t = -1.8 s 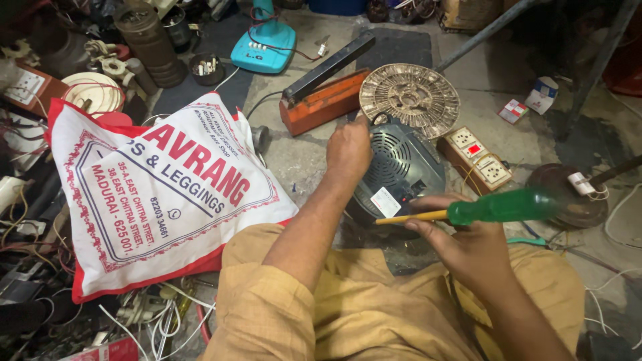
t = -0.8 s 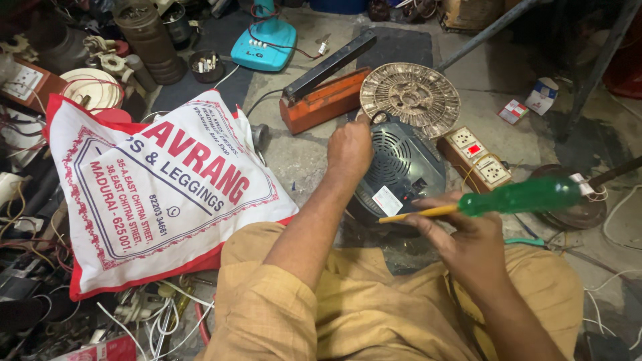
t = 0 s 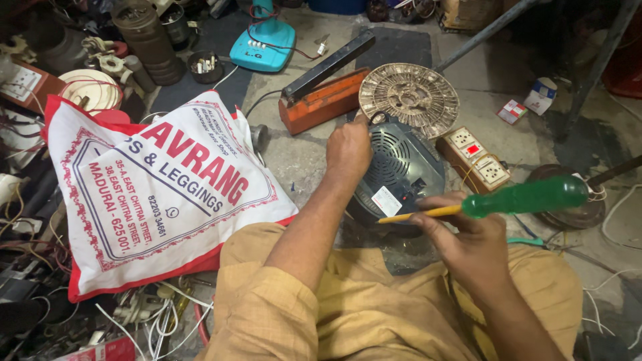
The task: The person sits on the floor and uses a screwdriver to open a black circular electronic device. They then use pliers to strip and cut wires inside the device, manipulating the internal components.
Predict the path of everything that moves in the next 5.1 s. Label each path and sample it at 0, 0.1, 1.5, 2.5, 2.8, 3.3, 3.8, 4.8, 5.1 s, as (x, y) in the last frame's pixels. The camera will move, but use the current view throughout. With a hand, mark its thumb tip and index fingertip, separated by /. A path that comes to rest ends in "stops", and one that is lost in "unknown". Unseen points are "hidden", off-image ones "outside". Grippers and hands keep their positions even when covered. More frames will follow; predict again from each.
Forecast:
green-handled screwdriver with yellow shaft: (480, 206) (479, 199) (491, 204) (594, 158) (605, 166) (543, 199) (520, 183) (460, 170) hidden
black vented device cover: (399, 168) (399, 169) (400, 169) (397, 168) (381, 162) (290, 135) (283, 152) (292, 156) (293, 156)
black device body with motor: (389, 229) (389, 229) (389, 229) (389, 229) (389, 229) (389, 229) (389, 229) (389, 229) (368, 136)
left hand: (367, 135)/(363, 123) (368, 135)/(363, 123) (369, 135)/(361, 125) (365, 130)/(361, 126) (339, 125)/(337, 128) (296, 130)/(306, 133) (288, 141)/(302, 138) (278, 133)/(295, 128) (278, 132)/(296, 127)
right hand: (417, 219)/(422, 203) (422, 217)/(423, 201) (435, 223)/(438, 204) (563, 158)/(581, 143) outside (548, 193)/(560, 189) (509, 183)/(512, 178) (464, 175)/(474, 171) (434, 176)/(429, 182)

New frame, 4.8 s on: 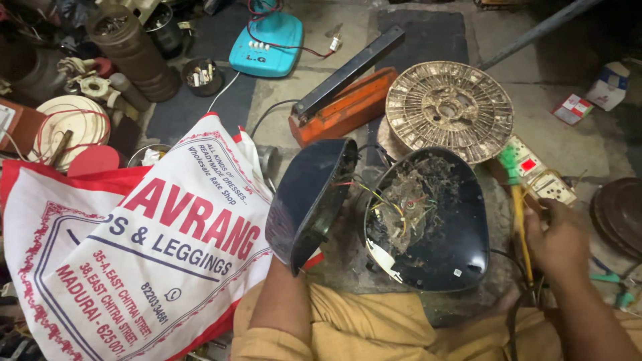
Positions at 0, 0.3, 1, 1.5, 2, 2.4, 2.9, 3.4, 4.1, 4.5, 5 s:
black vented device cover: (311, 201) (311, 201) (299, 203) (312, 259) (341, 214) (350, 238) (347, 274) stops
black device body with motor: (426, 221) (428, 220) (437, 215) (437, 224) (445, 249) (450, 251) (451, 249) (453, 254) stops
left hand: (293, 175)/(313, 166) (293, 175)/(314, 164) (310, 179)/(333, 167) (321, 250)/(343, 231) (316, 228)/(303, 221) (329, 232)/(305, 218) (351, 234)/(360, 225) (359, 244)/(351, 240) (386, 236)/(378, 218) (334, 218)/(338, 212) (397, 238)/(381, 232)
right hand: (526, 214)/(537, 207) (487, 217)/(478, 218) (514, 213)/(522, 212) (509, 208)/(514, 196) (523, 238)/(522, 219) (528, 239)/(529, 225) (530, 243)/(528, 227) (530, 243)/(530, 233) (532, 246)/(532, 237) (538, 248)/(537, 234) (533, 244)/(531, 231)

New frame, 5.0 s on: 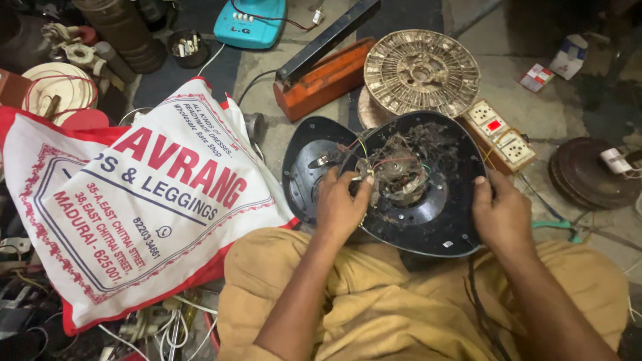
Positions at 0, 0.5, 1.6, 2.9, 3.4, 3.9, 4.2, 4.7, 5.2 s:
black device body with motor: (416, 185) (408, 189) (411, 204) (408, 202) (410, 204) (412, 205) (413, 206) (411, 204) (405, 205)
left hand: (367, 179)/(355, 176) (367, 171)/(355, 164) (348, 186)/(345, 173) (344, 186)/(340, 175) (346, 186)/(343, 176) (344, 187)/(342, 177) (351, 187)/(353, 175) (360, 179)/(359, 166) (297, 105)/(290, 105)
right hand: (481, 178)/(482, 170) (464, 203)/(462, 191) (429, 201)/(426, 152) (490, 144)/(501, 141) (446, 181)/(438, 167) (417, 210)/(433, 199) (394, 205)/(404, 185) (471, 160)/(478, 154) (415, 156)/(421, 153)

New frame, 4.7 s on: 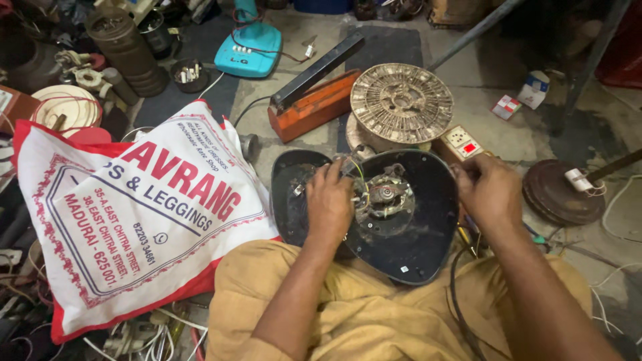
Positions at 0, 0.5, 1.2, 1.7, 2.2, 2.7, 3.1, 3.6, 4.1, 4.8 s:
black device body with motor: (398, 215) (395, 216) (402, 209) (400, 183) (399, 184) (393, 191) (390, 194) (385, 221) (405, 191) (411, 189)
left hand: (351, 191)/(350, 179) (293, 123)/(287, 123) (338, 201)/(334, 191) (333, 182)/(327, 170) (333, 189)/(327, 178) (321, 197)/(328, 183) (320, 200)/(325, 187) (319, 210)/(319, 203) (339, 187)/(332, 186) (342, 221)/(326, 207)
right hand: (451, 173)/(457, 167) (402, 171)/(407, 169) (444, 186)/(447, 191) (433, 162)/(440, 158) (394, 193)/(400, 181) (346, 207)/(347, 202) (482, 181)/(478, 182) (467, 196)/(473, 181) (432, 184)/(440, 161) (485, 208)/(489, 190)

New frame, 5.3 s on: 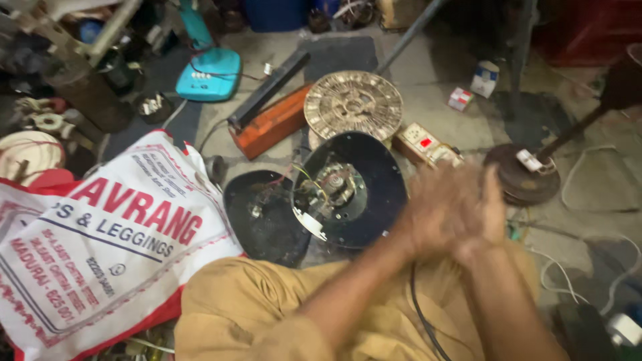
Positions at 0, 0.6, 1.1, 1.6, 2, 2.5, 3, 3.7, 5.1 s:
black device body with motor: (349, 190) (358, 215) (318, 164) (343, 178) (381, 192) (383, 189) (347, 180) (384, 190) (403, 197)
left hand: (476, 208)/(474, 163) (302, 228)/(289, 216) (257, 178)/(264, 186) (307, 214)/(319, 222) (354, 224)/(328, 216) (345, 225)/(327, 218) (298, 219)/(303, 216) (339, 227)/(323, 214) (396, 287)/(395, 287)
right hand: (501, 174)/(472, 156) (387, 200)/(399, 193) (359, 142)/(364, 131) (376, 142)/(380, 137) (436, 171)/(437, 171) (487, 168)/(486, 166) (468, 185)/(472, 182) (424, 187)/(432, 179) (444, 209)/(443, 213)

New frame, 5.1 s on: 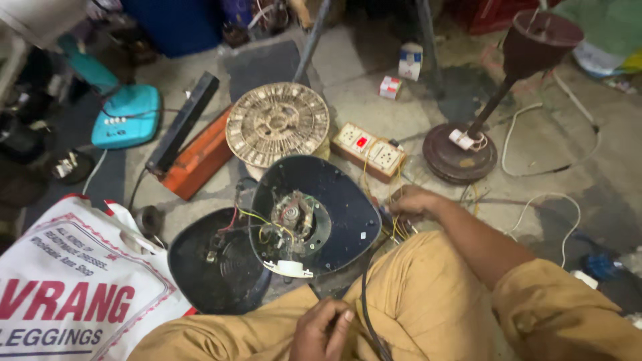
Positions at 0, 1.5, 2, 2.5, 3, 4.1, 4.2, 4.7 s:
yellow test wire: (397, 216) (428, 242) (362, 249) outside (352, 294) (358, 261) (361, 252) (374, 247)
left hand: (346, 312)/(344, 313) (391, 220)/(394, 218) (339, 177)/(299, 133) (244, 234)/(249, 227) (289, 277)/(288, 270) (230, 302)/(239, 297) (211, 307)/(216, 300) (186, 317)/(185, 309)
right hand: (391, 205)/(392, 209) (492, 207)/(491, 181) (412, 316)/(409, 300) (384, 318)/(378, 300) (343, 206)/(342, 194) (424, 127)/(418, 127) (419, 124)/(417, 118) (401, 143)/(403, 138)

